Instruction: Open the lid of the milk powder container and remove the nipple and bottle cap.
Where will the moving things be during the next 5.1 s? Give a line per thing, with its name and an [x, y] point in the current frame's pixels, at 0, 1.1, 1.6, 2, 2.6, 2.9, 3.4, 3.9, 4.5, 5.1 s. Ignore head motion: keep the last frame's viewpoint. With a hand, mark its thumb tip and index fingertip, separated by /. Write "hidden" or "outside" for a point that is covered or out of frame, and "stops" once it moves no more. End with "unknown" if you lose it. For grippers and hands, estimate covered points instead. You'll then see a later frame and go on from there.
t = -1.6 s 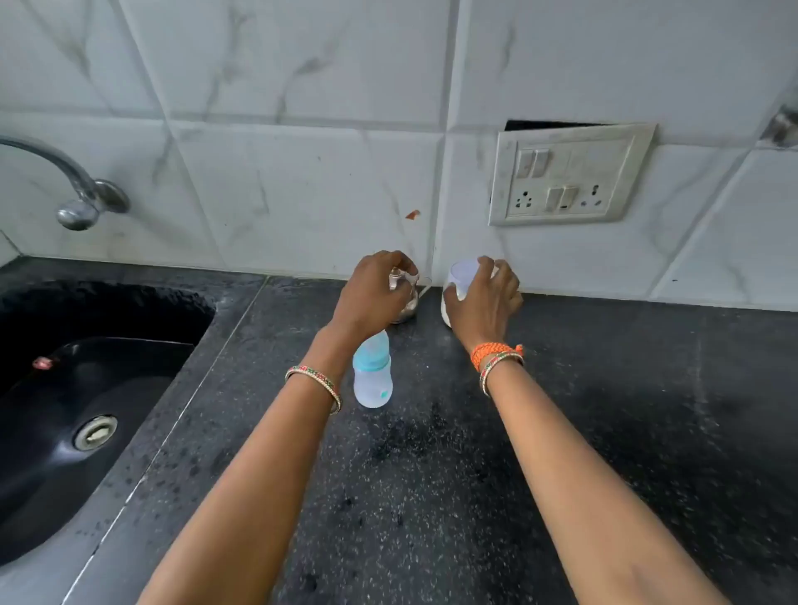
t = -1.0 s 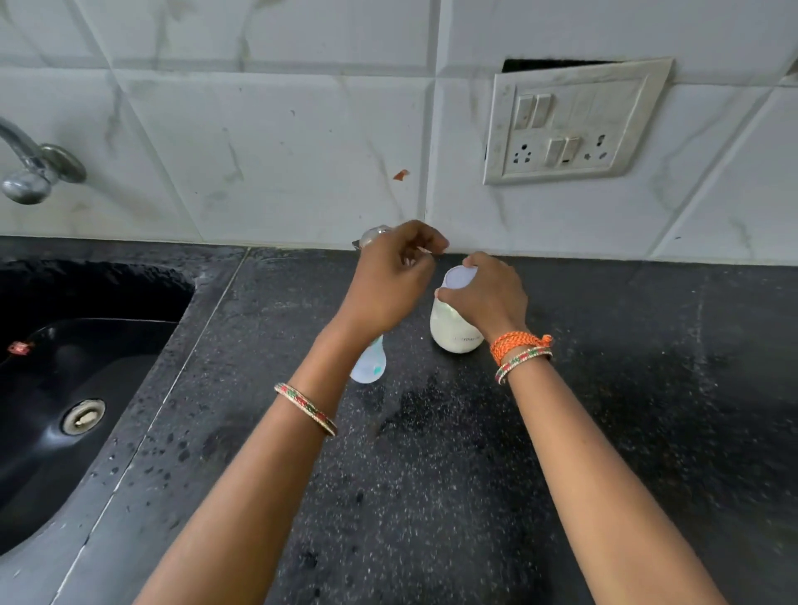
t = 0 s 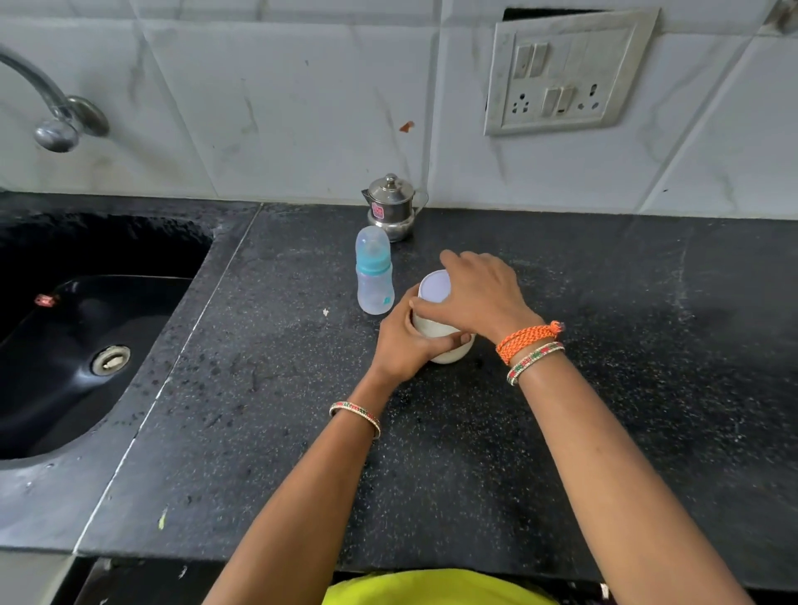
clear jar of milk powder: [441, 333] [445, 335] [445, 336] [449, 339] [449, 339] [447, 339] [447, 338] [447, 332] [459, 292] [461, 287]
round lavender jar lid: [440, 288] [441, 292] [450, 301] [453, 309] [445, 306] [444, 305] [444, 309] [456, 292] [489, 280] [471, 364]
left hand: [466, 339]/[439, 290] [470, 331]/[437, 303] [457, 344]/[435, 291] [462, 354]/[438, 302] [462, 352]/[434, 292] [462, 353]/[432, 293] [462, 357]/[427, 290] [459, 356]/[428, 296] [465, 330]/[435, 273] [393, 338]/[406, 319]
right hand: [412, 297]/[445, 271] [410, 293]/[442, 265] [447, 323]/[405, 297] [415, 304]/[448, 293] [435, 329]/[414, 287] [440, 330]/[427, 284] [449, 326]/[407, 285] [444, 324]/[433, 269] [460, 297]/[500, 257] [442, 360]/[471, 365]

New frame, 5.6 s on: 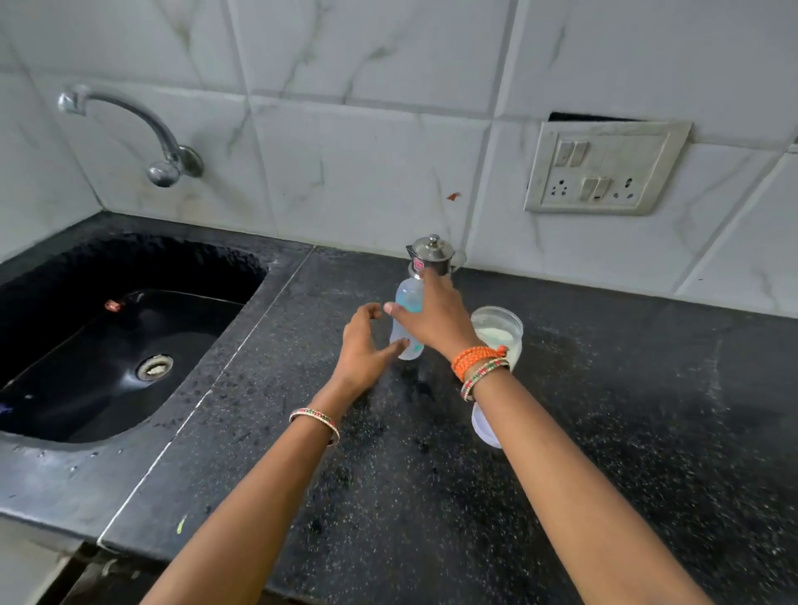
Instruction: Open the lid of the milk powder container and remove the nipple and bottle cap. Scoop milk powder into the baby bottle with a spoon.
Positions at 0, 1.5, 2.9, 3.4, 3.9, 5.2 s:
translucent baby bottle: [407, 337] [338, 372] [350, 396] [353, 390] [348, 363] [360, 367]
clear dome bottle cap: [409, 293] [400, 337] hidden hidden hidden [406, 334]
nipple with turquoise ring: [409, 308] [346, 328] [377, 357] [384, 351] [409, 333] [413, 390]
left hand: [406, 341]/[381, 310] [363, 352]/[354, 336] [386, 389]/[379, 361] [387, 386]/[378, 323] [365, 346]/[358, 333] [445, 328]/[452, 305]
right hand: [389, 306]/[416, 280] [404, 341]/[404, 322] [382, 376]/[366, 352] [393, 374]/[369, 345] [400, 339]/[422, 317] [490, 337]/[510, 327]

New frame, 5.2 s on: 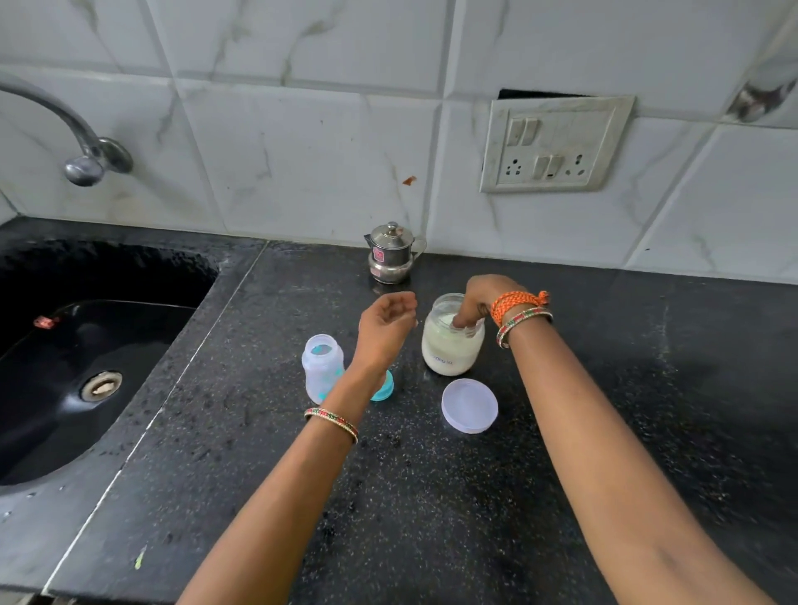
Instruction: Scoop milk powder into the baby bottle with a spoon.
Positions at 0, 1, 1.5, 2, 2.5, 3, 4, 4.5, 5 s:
small pale blue scoop: hidden [457, 319] [477, 314] [476, 314] [408, 301] [341, 332] [329, 348] stops
left hand: [408, 320]/[413, 296] [422, 341]/[423, 308] [422, 347]/[424, 313] [409, 341]/[410, 306] [281, 324]/[279, 291] [303, 395]/[306, 342] [343, 385]/[328, 347] stops
right hand: [453, 325]/[473, 313] [471, 318]/[477, 328] [498, 313]/[492, 322] [501, 317]/[493, 327] [438, 301]/[433, 315] [360, 328]/[359, 340] [361, 366]/[344, 353] [367, 370]/[342, 348] [369, 366]/[345, 346]

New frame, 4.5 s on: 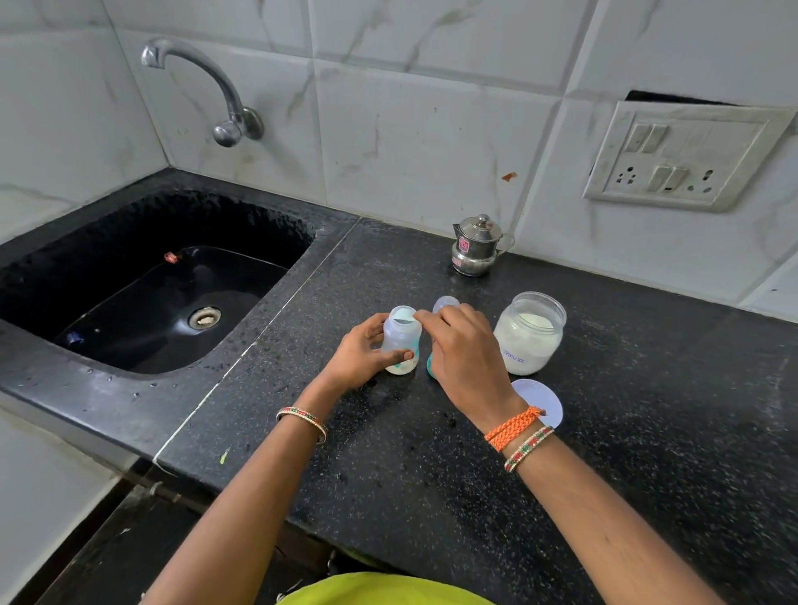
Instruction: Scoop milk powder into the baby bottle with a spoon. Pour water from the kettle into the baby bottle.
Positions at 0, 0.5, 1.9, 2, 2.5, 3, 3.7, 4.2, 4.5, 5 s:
small pale blue scoop: [408, 318] [409, 317] [547, 320] [545, 320] [530, 312] [524, 312] [532, 316] stops
small steel kettle: [476, 246] [476, 246] [476, 246] [476, 246] [476, 246] [476, 246] [477, 241] [488, 227] [486, 227] [457, 269]
left hand: [416, 356]/[403, 321] [412, 357]/[402, 325] [505, 327]/[507, 290] [502, 329]/[501, 290] [502, 336]/[501, 296] [501, 331]/[499, 290] [446, 227]/[452, 208] [415, 240]/[424, 215] [376, 334]/[399, 282] [415, 351]/[407, 320]
right hand: [441, 345]/[422, 319] [443, 341]/[425, 318] [580, 312]/[581, 317] [574, 309]/[575, 313] [542, 306]/[542, 303] [548, 310]/[540, 309] [478, 251]/[498, 245] [493, 243]/[525, 234] [506, 243]/[543, 235] [473, 280]/[515, 275]

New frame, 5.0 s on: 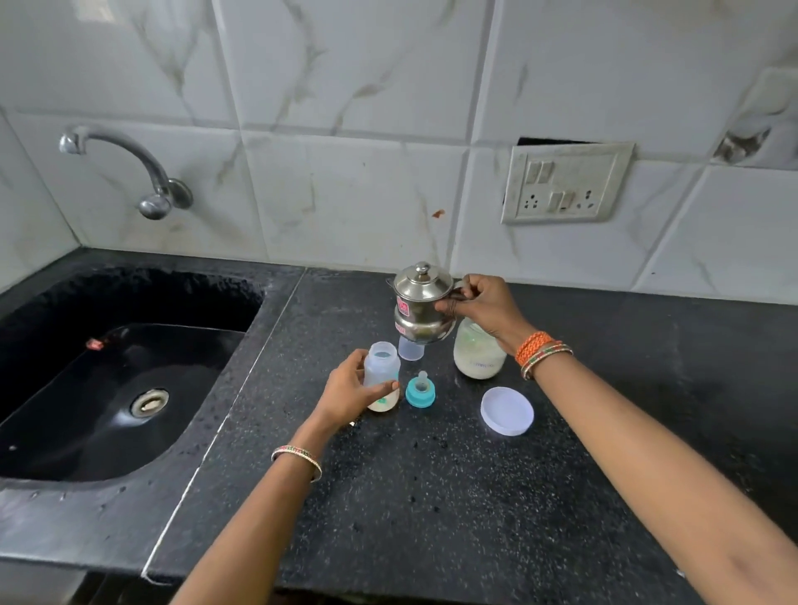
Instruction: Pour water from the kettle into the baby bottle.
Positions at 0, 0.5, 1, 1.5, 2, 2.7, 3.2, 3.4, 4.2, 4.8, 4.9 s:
translucent baby bottle: [382, 375] [369, 321] [369, 313] [364, 308] [365, 308] [366, 308] [365, 309] [364, 309] [362, 313] [358, 318] [358, 319]
small steel kettle: [424, 303] [434, 295] [434, 282] [429, 269] [431, 259] [433, 250] stops
left hand: [397, 385]/[381, 357] [386, 329]/[373, 299] [388, 323]/[372, 291] [383, 314]/[366, 285] [383, 314]/[367, 285] [386, 318]/[370, 289] [385, 318]/[366, 286] [383, 317]/[365, 287] [380, 320]/[364, 289] [377, 326]/[360, 295] [377, 327]/[360, 295]
right hand: [436, 310]/[472, 299] [446, 284]/[481, 279] [432, 267]/[465, 248] [428, 252]/[459, 231] [427, 243]/[460, 223] [432, 233]/[457, 223] [431, 233]/[453, 221] [433, 231]/[453, 220] [432, 233]/[452, 223] [430, 232]/[443, 220] [430, 231]/[444, 221]

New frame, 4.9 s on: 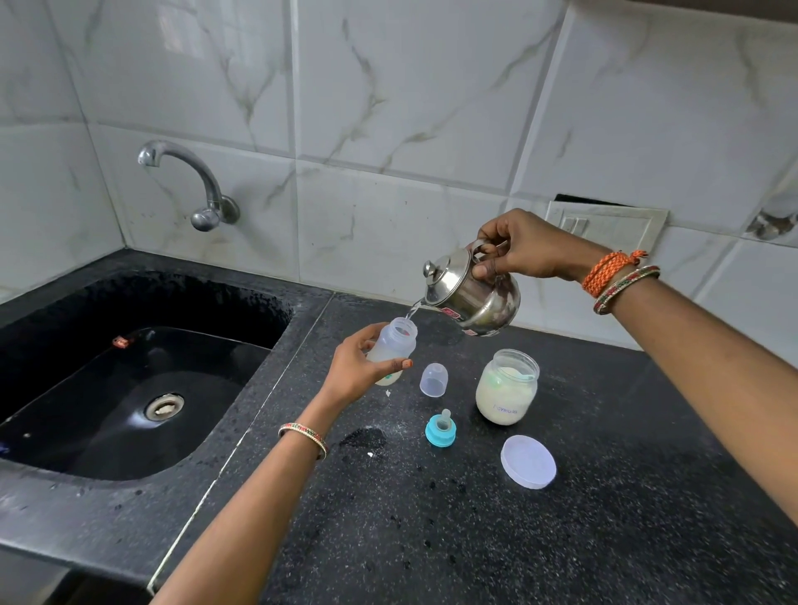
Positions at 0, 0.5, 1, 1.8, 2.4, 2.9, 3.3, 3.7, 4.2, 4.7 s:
translucent baby bottle: [391, 349] [396, 348] [401, 342] [407, 342] [408, 346] [409, 352] [411, 352] [408, 346] [421, 354] [428, 352]
small steel kettle: [474, 291] [472, 294] [474, 290] [483, 286] [485, 283] [486, 288] [482, 299] [477, 316] [490, 310] [489, 302]
left hand: [410, 360]/[396, 326] [412, 356]/[400, 325] [408, 349]/[408, 320] [413, 349]/[413, 317] [414, 354]/[413, 322] [418, 361]/[415, 326] [419, 358]/[414, 324] [411, 353]/[415, 321] [426, 367]/[427, 331] [442, 363]/[432, 329]
right hand: [475, 274]/[490, 265] [474, 276]/[487, 269] [477, 273]/[496, 260] [487, 269]/[507, 258] [489, 266]/[510, 254] [489, 275]/[507, 261] [490, 282]/[505, 273] [496, 304]/[515, 292] [496, 295]/[509, 286] [495, 287]/[502, 278]

